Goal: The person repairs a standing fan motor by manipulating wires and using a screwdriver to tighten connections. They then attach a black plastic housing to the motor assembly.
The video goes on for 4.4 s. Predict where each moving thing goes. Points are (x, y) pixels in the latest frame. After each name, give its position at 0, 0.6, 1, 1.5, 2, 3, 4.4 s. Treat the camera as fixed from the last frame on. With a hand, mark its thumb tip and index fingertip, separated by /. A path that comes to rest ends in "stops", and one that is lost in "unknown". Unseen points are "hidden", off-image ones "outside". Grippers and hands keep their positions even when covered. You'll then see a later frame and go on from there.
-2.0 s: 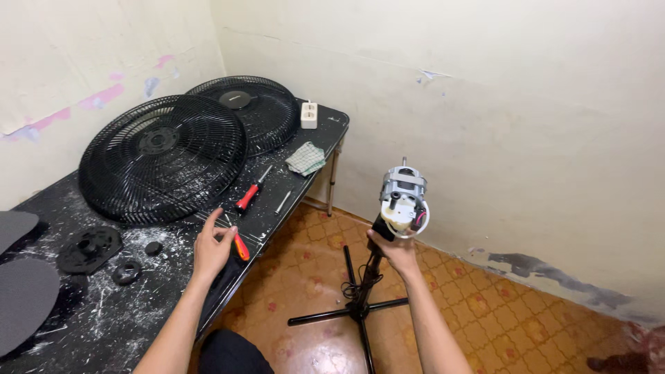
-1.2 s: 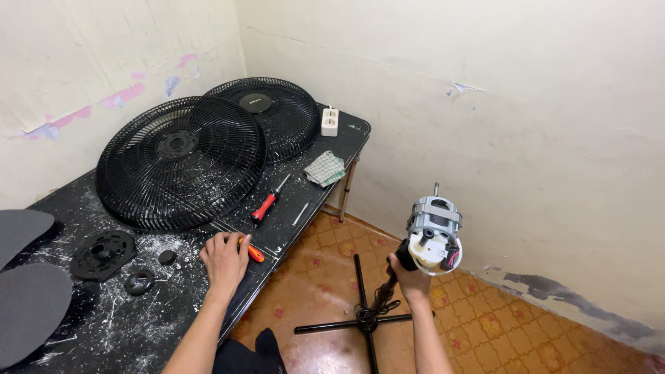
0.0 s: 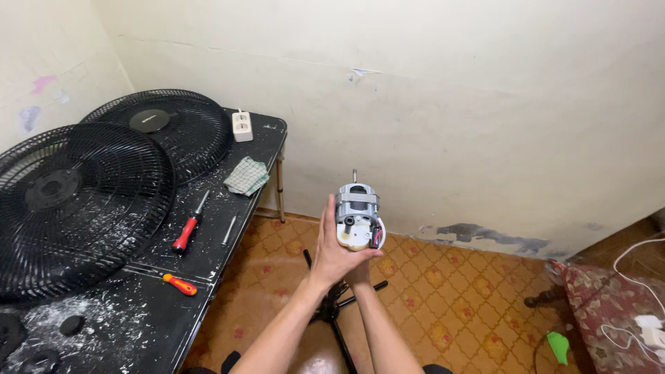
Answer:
standing fan with exposed motor: (356, 223) (360, 217) (363, 222) (352, 210) (360, 210) (367, 201) (373, 194)
left hand: (378, 259)/(329, 196) (360, 259)/(354, 214) (355, 254)/(349, 226) (353, 243)/(334, 227) (360, 246)/(343, 229) (359, 223)/(361, 205) (79, 342)/(70, 342)
right hand: (339, 240)/(348, 223) (342, 252)/(365, 233) (347, 257)/(370, 239) (332, 248)/(347, 226) (356, 248)/(359, 218) (351, 226)/(372, 211) (357, 231)/(372, 209)

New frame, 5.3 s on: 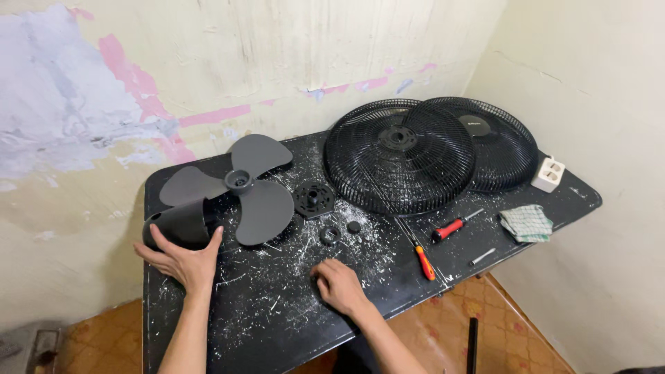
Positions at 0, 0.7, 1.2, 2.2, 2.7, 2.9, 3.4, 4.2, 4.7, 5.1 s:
black plastic motor housing: (181, 226) (215, 222) (480, 248) (603, 320) (581, 312) (614, 316) outside outside outside outside
left hand: (220, 231)/(147, 228) (208, 233)/(171, 217) (421, 239)/(411, 194) (538, 284)/(547, 283) (527, 281)/(533, 283) (558, 288)/(547, 273) (633, 340)/(602, 298) outside outside outside
right hand: (320, 279)/(316, 272) (363, 282)/(355, 278) (566, 364)/(562, 359) (612, 356)/outside (629, 368)/outside outside outside outside outside outside

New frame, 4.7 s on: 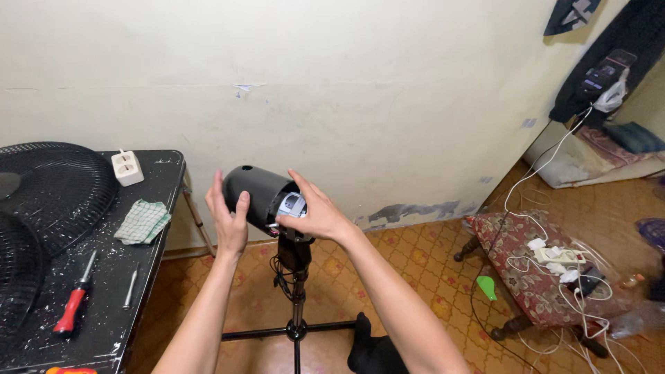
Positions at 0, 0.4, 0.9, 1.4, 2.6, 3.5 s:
black plastic motor housing: (258, 195) (258, 198) (242, 199) (242, 208) (258, 198) (268, 198)
left hand: (245, 196)/(219, 175) (221, 198)/(243, 184) (206, 203)/(236, 183) (209, 212)/(236, 193) (219, 190)/(248, 180) (232, 190)/(241, 180)
right hand: (280, 221)/(291, 169) (277, 222)/(289, 178) (288, 237)/(300, 186) (285, 237)/(299, 187) (286, 235)/(308, 181) (288, 232)/(317, 175)

